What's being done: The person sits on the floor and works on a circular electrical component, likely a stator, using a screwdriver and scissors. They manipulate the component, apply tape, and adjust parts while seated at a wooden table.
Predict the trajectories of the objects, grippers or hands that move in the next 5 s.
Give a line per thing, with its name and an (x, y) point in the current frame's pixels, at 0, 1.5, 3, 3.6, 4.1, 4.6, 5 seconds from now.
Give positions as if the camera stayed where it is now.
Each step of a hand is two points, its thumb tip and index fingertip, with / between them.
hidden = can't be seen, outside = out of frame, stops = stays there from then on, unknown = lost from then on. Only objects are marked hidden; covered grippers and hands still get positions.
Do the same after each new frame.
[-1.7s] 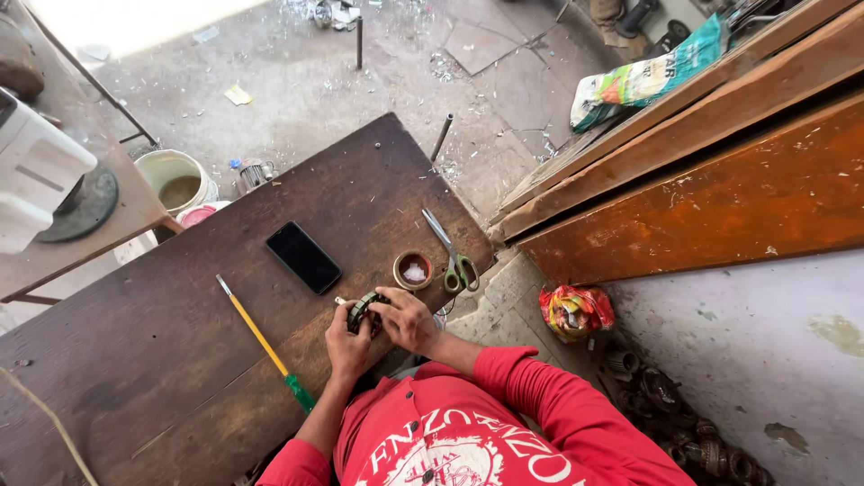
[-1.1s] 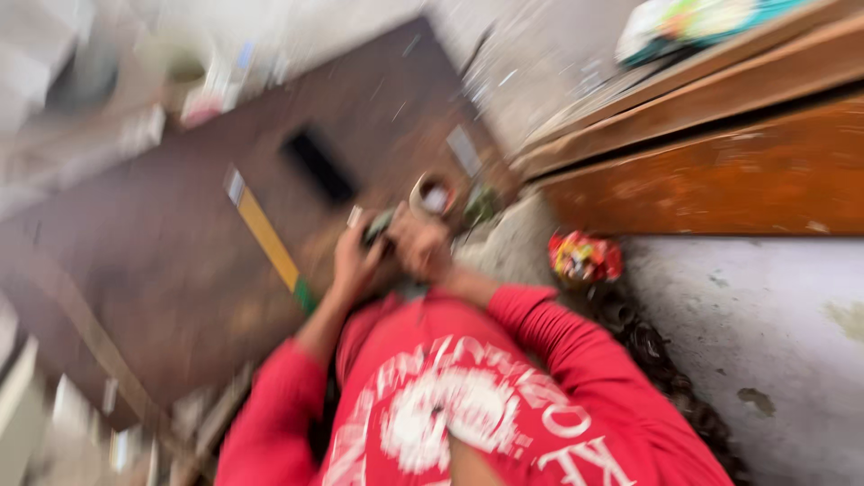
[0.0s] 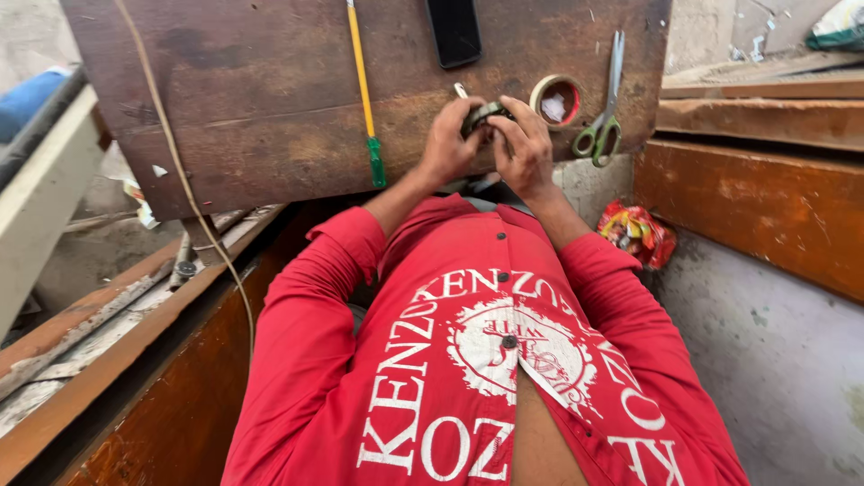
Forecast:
round stator with copper windings and metal shaft: (483, 116) (487, 109) (492, 100) stops
green-handled scissors: (606, 111) (606, 111) (645, 112) (652, 99) (646, 79) outside outside
left hand: (487, 127)/(481, 106) (492, 124)/(482, 100) (469, 227)/(453, 217) (437, 229)/(422, 229) (430, 205)/(417, 205) (386, 176)/(369, 180) (377, 180)/(367, 182)
right hand: (499, 131)/(495, 116) (511, 127)/(505, 110) (646, 151)/(642, 114) (656, 120)/(648, 96) (651, 96)/(644, 69) outside outside

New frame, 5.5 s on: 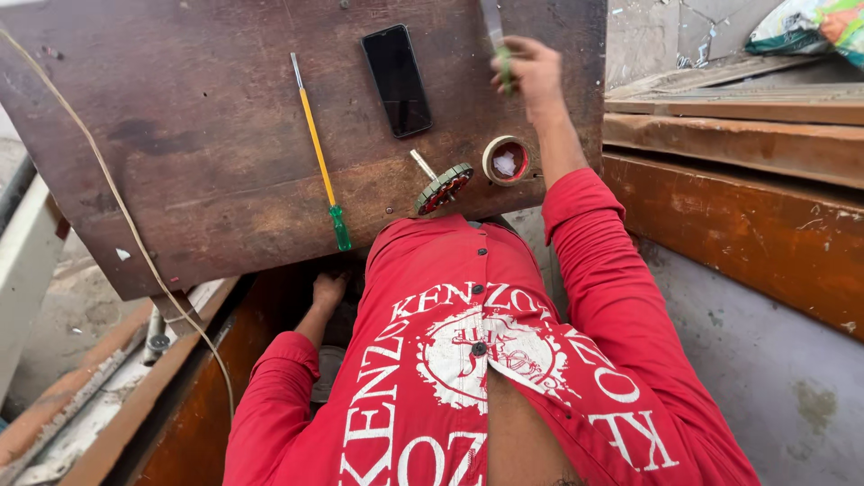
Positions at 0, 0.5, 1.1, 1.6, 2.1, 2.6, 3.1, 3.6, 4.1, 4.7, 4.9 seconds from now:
round stator with copper windings and metal shaft: (444, 189) (444, 189) (444, 189) (444, 189) (444, 189) (444, 189) (444, 189) (444, 189) (422, 187) (417, 175) (418, 177)
green-handled scissors: (499, 47) (550, 52) (553, 59) (574, 97) (563, 136) (569, 115) (659, 285) (611, 195) (534, 124) stops
left hand: (356, 261)/(347, 263) (391, 244)/(381, 245) (377, 251)/(365, 254) (443, 337)/(433, 346) (476, 378)/(467, 387) (476, 391)/(468, 401) (467, 376)/(461, 386) (420, 310)/(416, 320) (414, 209)/(392, 181) (411, 194)/(401, 178) (413, 194)/(402, 179)
right hand: (507, 55)/(513, 32) (532, 60)/(539, 41) (556, 73)/(559, 58) (578, 95)/(577, 88) (567, 142)/(572, 126) (571, 117)/(573, 103) (645, 293)/(657, 279) (589, 234)/(597, 221) (444, 200)/(439, 190) (417, 187)/(418, 168) (418, 186)/(416, 163)

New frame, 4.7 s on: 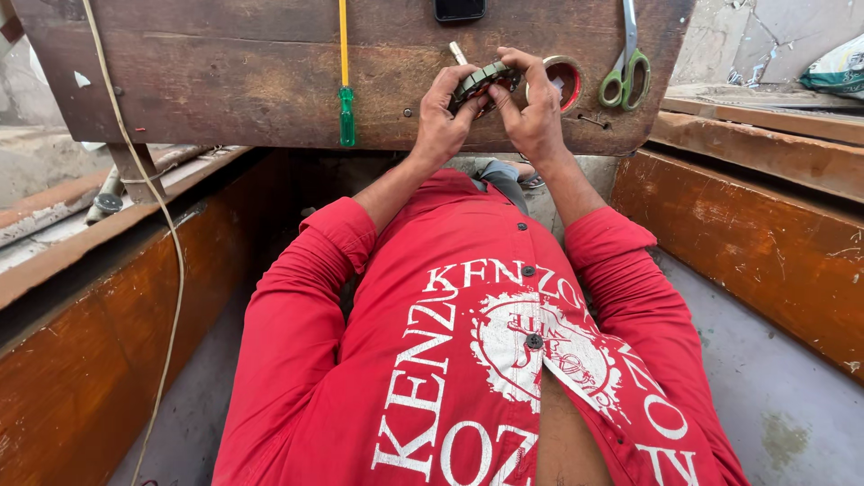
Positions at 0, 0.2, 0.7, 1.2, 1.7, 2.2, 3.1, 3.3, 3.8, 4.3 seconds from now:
round stator with copper windings and metal shaft: (482, 85) (481, 88) (486, 86) (491, 88) (492, 95) (501, 97) (498, 159) stops
left hand: (480, 99)/(476, 73) (482, 99)/(478, 74) (485, 104)/(480, 77) (493, 108)/(480, 71) (486, 107)/(474, 74) (481, 113)/(465, 81) (451, 206)/(428, 211) (443, 236)/(432, 237) (445, 282)/(426, 308) (300, 89)/(290, 88)
right hand: (493, 88)/(505, 63) (493, 88)/(503, 58) (499, 91)/(496, 57) (563, 91)/(583, 47) (528, 106)/(594, 53) (545, 109)/(611, 64) (576, 206)/(589, 203) (565, 222)/(582, 207) (524, 210)/(530, 187) (554, 228)/(564, 210)

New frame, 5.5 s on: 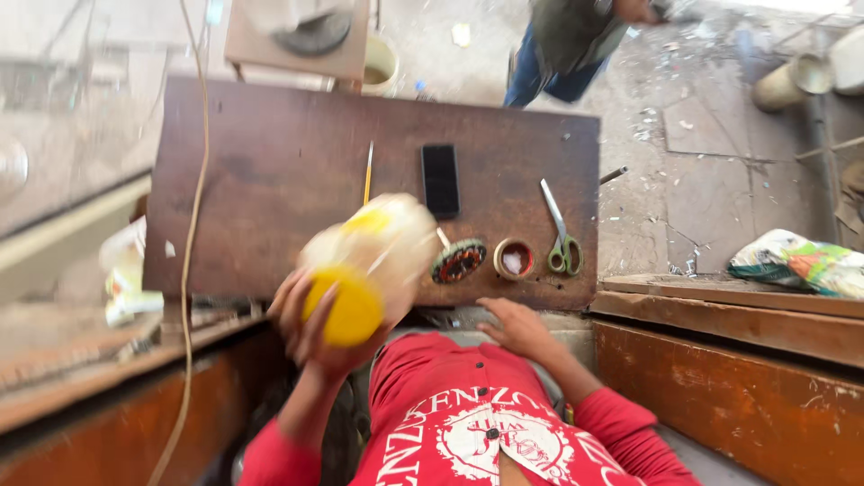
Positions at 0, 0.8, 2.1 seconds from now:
plastic jar with yellow lid: (365, 267) (473, 140) (469, 178)
left hand: (391, 307)/(338, 287) (491, 162)/(460, 104) (471, 205)/(445, 150)
right hand: (483, 328)/(483, 301) (467, 250)/(471, 228) (441, 188)/(468, 152)

